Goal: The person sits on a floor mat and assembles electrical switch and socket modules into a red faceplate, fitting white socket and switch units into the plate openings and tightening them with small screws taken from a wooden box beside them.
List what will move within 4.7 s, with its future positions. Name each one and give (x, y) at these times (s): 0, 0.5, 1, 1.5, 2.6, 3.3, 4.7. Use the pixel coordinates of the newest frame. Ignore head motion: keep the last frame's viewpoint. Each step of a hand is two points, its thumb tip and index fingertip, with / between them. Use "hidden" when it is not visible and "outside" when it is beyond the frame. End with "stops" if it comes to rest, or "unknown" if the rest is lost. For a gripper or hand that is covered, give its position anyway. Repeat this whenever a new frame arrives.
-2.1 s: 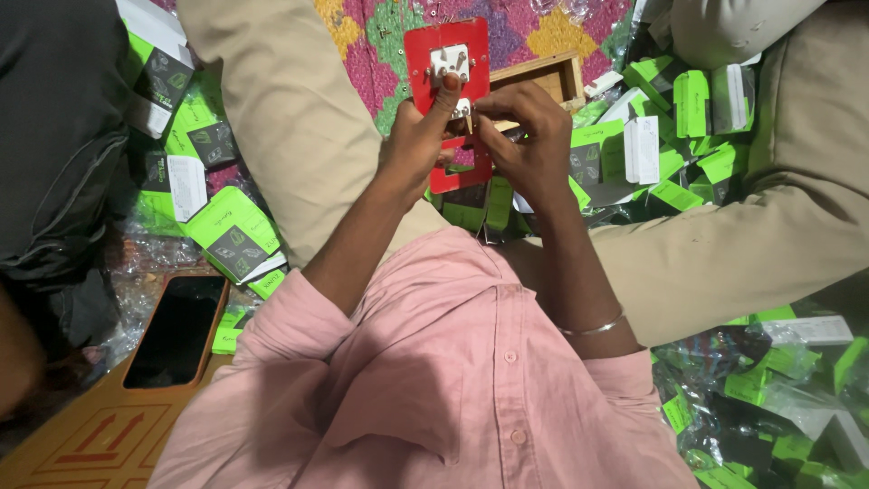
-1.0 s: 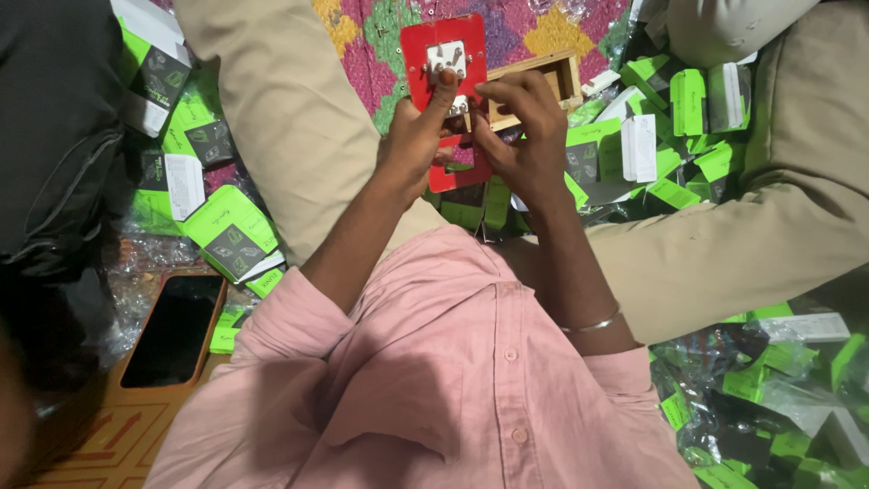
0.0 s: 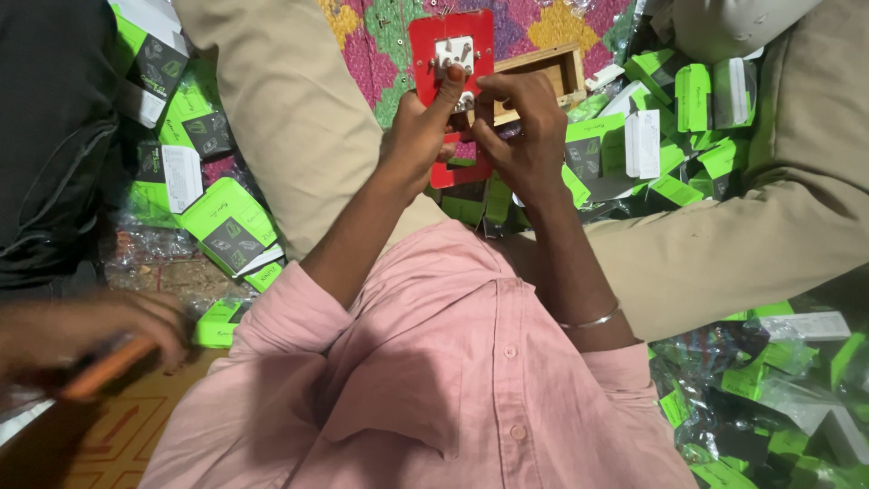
red faceplate with white socket and switch: (454, 99) (452, 99) (452, 98) (456, 101) (449, 97) (446, 94) (409, 88)
left hand: (453, 71)/(443, 114) (451, 72)/(466, 98) (454, 70)/(462, 108) (461, 76)/(466, 113) (450, 65)/(464, 94) (445, 61)/(458, 94) (386, 57)/(408, 72)
right hand: (477, 117)/(485, 79) (481, 112)/(485, 69) (474, 110)/(482, 64) (482, 114)/(483, 64) (504, 95)/(520, 56) (519, 85)/(524, 58) (473, 30)/(474, 29)

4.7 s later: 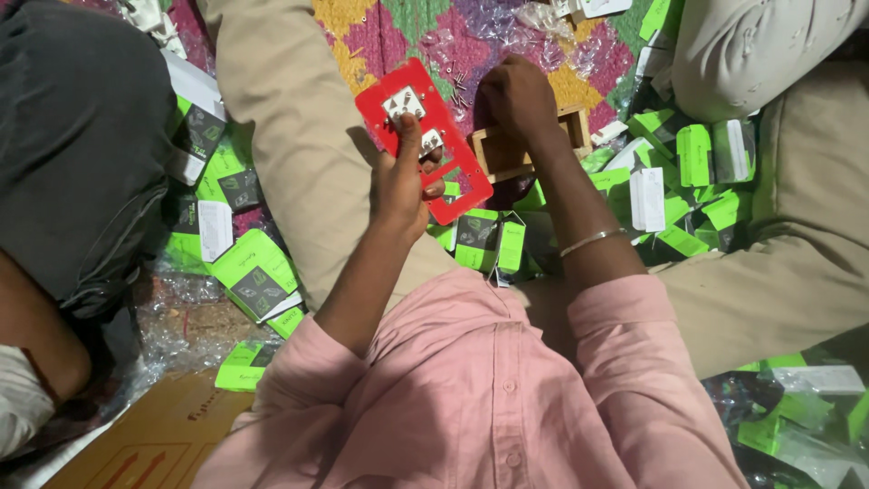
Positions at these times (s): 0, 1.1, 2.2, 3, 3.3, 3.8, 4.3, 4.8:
red faceplate with white socket and switch: (424, 141) (449, 144) (464, 147) (459, 149) stops
left hand: (404, 115)/(423, 126) (442, 116)/(459, 136) (465, 115)/(454, 152) (460, 121)/(467, 142) (453, 119)/(461, 146) (451, 118)/(457, 153) (452, 121)/(463, 142) (457, 120)/(456, 155)
right hand: (483, 83)/(484, 82) (483, 150)/(482, 137) (490, 156)/(485, 139) (483, 160)/(487, 147) (478, 157)/(484, 145) (479, 157)/(482, 144) (476, 159)/(481, 145) (476, 166)/(476, 133)

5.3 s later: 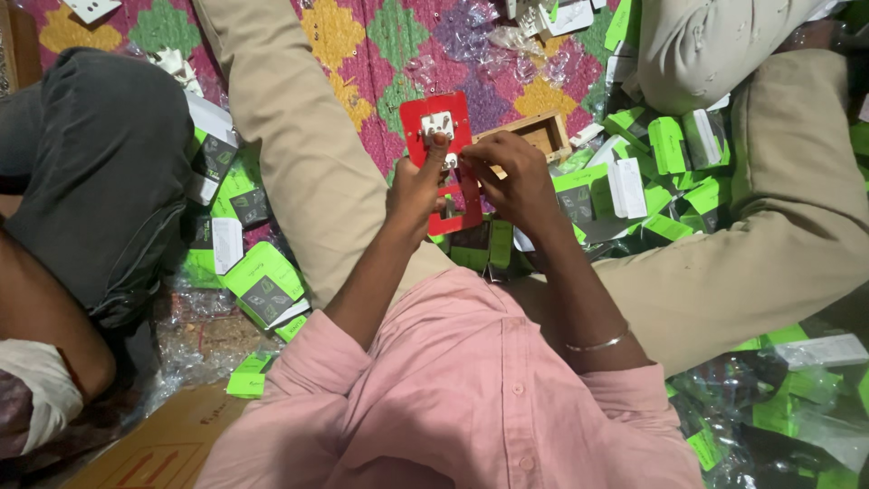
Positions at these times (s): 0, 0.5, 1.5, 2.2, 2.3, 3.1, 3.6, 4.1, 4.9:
red faceplate with white socket and switch: (441, 163) (441, 163) (429, 163) (430, 163) (431, 163) (435, 161) (435, 163) (433, 156) (410, 141)
left hand: (443, 136)/(449, 164) (441, 135)/(447, 167) (426, 138)/(429, 163) (428, 135)/(431, 164) (429, 137)/(432, 165) (431, 135)/(438, 162) (431, 135)/(442, 157) (448, 142)/(431, 156) (407, 114)/(413, 140)
right hand: (470, 165)/(466, 150) (463, 173)/(465, 162) (454, 177)/(453, 161) (453, 172)/(457, 161) (455, 171)/(460, 160) (457, 170)/(464, 161) (459, 172)/(454, 151) (470, 161)/(457, 150) (471, 162)/(467, 144)

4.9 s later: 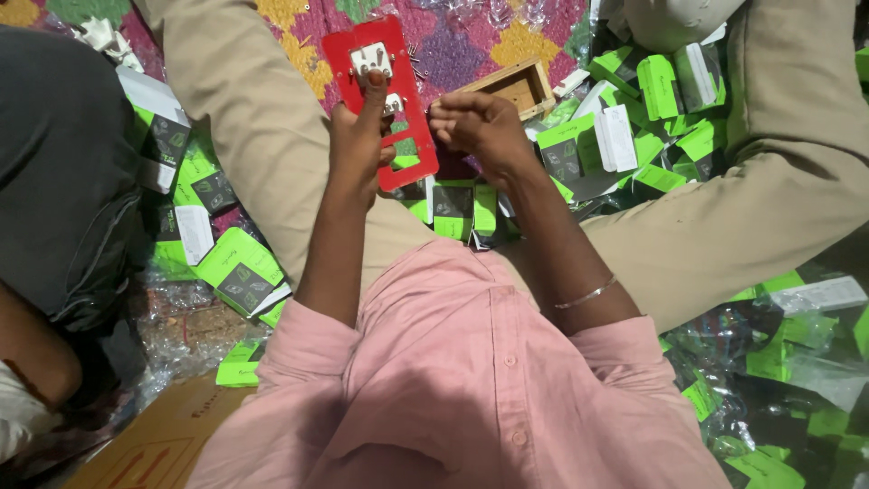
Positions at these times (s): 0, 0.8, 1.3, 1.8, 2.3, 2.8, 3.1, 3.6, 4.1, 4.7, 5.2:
red faceplate with white socket and switch: (382, 105) (378, 109) (379, 109) (383, 109) (408, 114) (416, 114) stops
left hand: (375, 74)/(386, 103) (362, 75)/(376, 94) (364, 79)/(380, 102) (368, 78)/(384, 98) (399, 83)/(416, 107) (410, 85)/(425, 113) (410, 86)/(424, 110) (425, 87)/(418, 133) (425, 88)/(417, 133) (426, 87)/(416, 135) (433, 89)/(414, 128)
right hand: (451, 122)/(445, 103) (454, 55)/(443, 49) (451, 68)/(447, 66) (450, 77)/(453, 78) (451, 114)/(450, 100) (443, 120)/(438, 104) (448, 121)/(438, 103) (437, 123)/(442, 110) stops

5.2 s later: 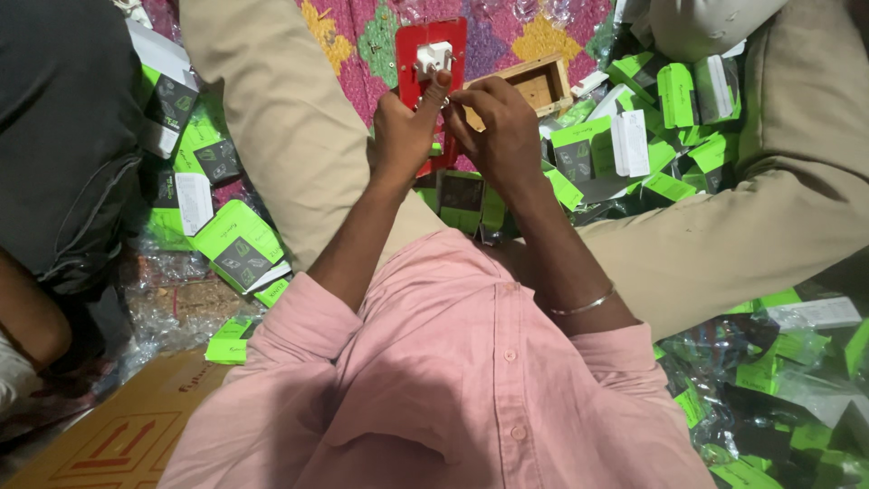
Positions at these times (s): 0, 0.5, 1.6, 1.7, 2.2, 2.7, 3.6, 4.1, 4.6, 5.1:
left hand: (449, 77)/(424, 116) (448, 75)/(423, 114) (429, 70)/(441, 100) (433, 71)/(438, 102) (434, 70)/(446, 102) (432, 71)/(441, 107) (429, 68)/(439, 104) (427, 69)/(442, 99) (429, 70)/(441, 105) (432, 70)/(436, 105)

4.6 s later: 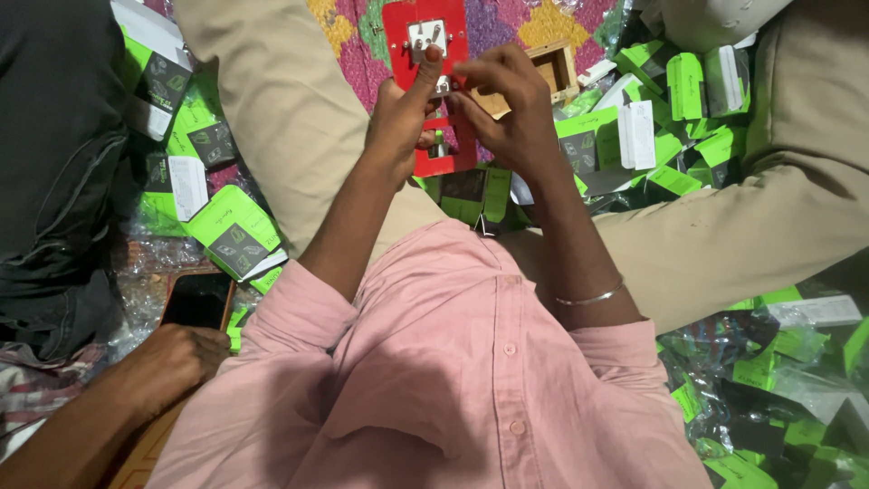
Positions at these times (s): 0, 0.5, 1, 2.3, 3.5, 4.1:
red faceplate with white socket and switch: (432, 84) (431, 86) (433, 87) (417, 96) (414, 94) (432, 101)
left hand: (432, 54)/(443, 91) (435, 54)/(438, 91) (434, 56)/(441, 88) (419, 57)/(424, 80) (415, 58)/(418, 79) (413, 59)/(431, 76)
right hand: (457, 98)/(460, 73) (456, 96)/(460, 74) (460, 99)/(456, 58) (444, 101)/(446, 78) (441, 103)/(442, 89) (452, 108)/(454, 84)

